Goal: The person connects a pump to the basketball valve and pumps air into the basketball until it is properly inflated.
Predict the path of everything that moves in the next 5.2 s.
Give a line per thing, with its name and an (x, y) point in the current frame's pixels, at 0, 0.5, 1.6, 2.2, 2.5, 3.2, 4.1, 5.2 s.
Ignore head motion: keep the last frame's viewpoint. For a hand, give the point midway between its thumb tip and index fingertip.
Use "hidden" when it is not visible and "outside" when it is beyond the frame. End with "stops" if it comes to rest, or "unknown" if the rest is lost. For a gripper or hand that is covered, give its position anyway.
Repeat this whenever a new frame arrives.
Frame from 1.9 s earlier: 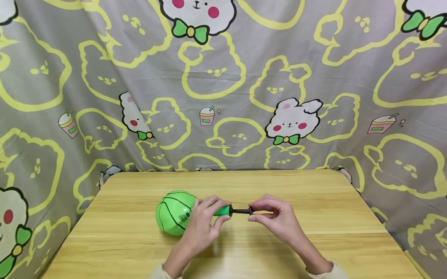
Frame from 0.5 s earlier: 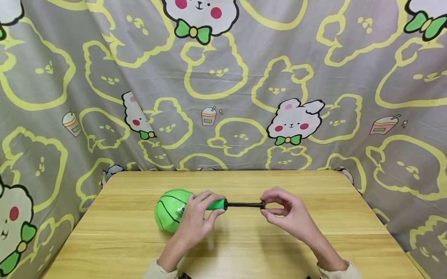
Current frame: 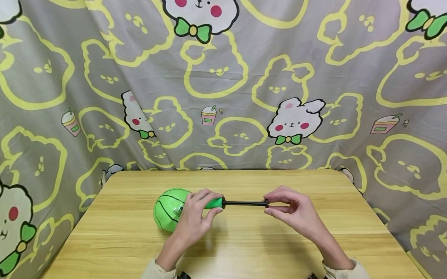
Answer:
green and black hand pump: (217, 203) (219, 205) (227, 211) (219, 204) (216, 202) (214, 202) (226, 211) (219, 205)
left hand: (224, 205) (227, 207) (234, 213) (225, 205) (222, 203) (222, 204) (234, 213) (226, 207)
right hand: (267, 207) (260, 209) (244, 215) (259, 206) (265, 204) (263, 206) (245, 214) (257, 210)

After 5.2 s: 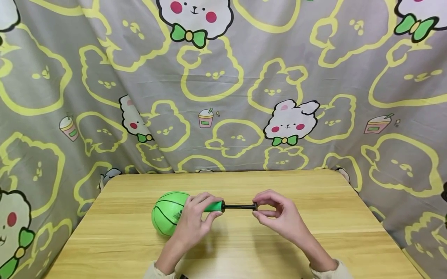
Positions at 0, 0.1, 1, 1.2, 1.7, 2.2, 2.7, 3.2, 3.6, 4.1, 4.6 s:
green and black hand pump: (217, 206) (215, 206) (216, 207) (218, 208) (225, 214) (225, 213) (216, 206) (213, 205) (216, 206) (222, 211) (226, 214)
left hand: (223, 208) (222, 208) (223, 208) (225, 210) (232, 216) (231, 216) (222, 208) (221, 207) (224, 209) (230, 214) (233, 217)
right hand: (254, 210) (258, 209) (258, 211) (253, 212) (240, 217) (242, 218) (257, 210) (263, 209) (261, 210) (249, 214) (242, 218)

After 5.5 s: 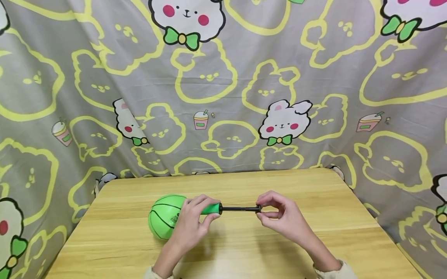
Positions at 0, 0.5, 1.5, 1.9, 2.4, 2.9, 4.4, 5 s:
green and black hand pump: (214, 208) (213, 208) (220, 213) (221, 215) (215, 210) (211, 207) (224, 216) (218, 211)
left hand: (221, 211) (220, 210) (228, 216) (228, 218) (222, 212) (218, 210) (231, 219) (225, 214)
right hand: (258, 213) (262, 211) (239, 216) (236, 218) (250, 213) (260, 210) (239, 220) (250, 215)

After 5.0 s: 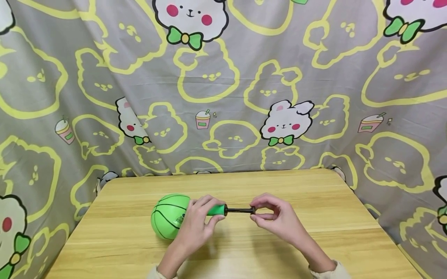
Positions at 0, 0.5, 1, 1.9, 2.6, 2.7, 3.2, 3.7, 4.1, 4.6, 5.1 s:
green and black hand pump: (219, 210) (213, 207) (216, 208) (226, 217) (218, 209) (216, 209) (215, 207) (216, 208) (221, 212) (227, 217) (226, 213)
left hand: (226, 213) (221, 209) (224, 211) (233, 221) (225, 213) (224, 211) (222, 209) (225, 210) (230, 215) (235, 220) (234, 216)
right hand: (252, 215) (262, 210) (261, 211) (240, 221) (254, 213) (257, 212) (263, 209) (260, 210) (250, 215) (241, 220) (249, 217)

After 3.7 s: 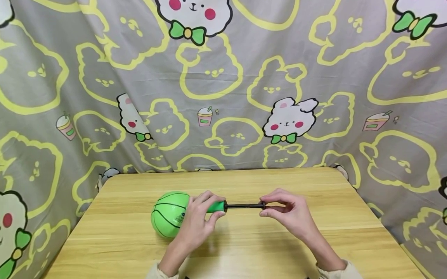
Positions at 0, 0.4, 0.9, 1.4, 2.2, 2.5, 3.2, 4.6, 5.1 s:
green and black hand pump: (219, 206) (224, 211) (229, 215) (228, 212) (219, 206) (220, 206) (226, 212) (219, 206) (222, 208)
left hand: (227, 209) (233, 213) (238, 218) (236, 214) (227, 207) (227, 209) (233, 214) (227, 209) (230, 211)
right hand: (263, 209) (253, 213) (244, 218) (251, 216) (269, 208) (269, 209) (252, 214) (267, 208) (271, 209)

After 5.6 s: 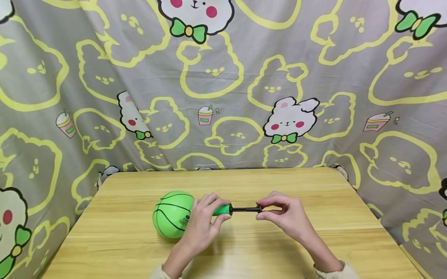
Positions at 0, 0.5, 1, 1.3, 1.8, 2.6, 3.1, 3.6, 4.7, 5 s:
right hand: (259, 211) (245, 217) (248, 218) (258, 212) (270, 209) (262, 211) (248, 217) (245, 217) (273, 209) (271, 209)

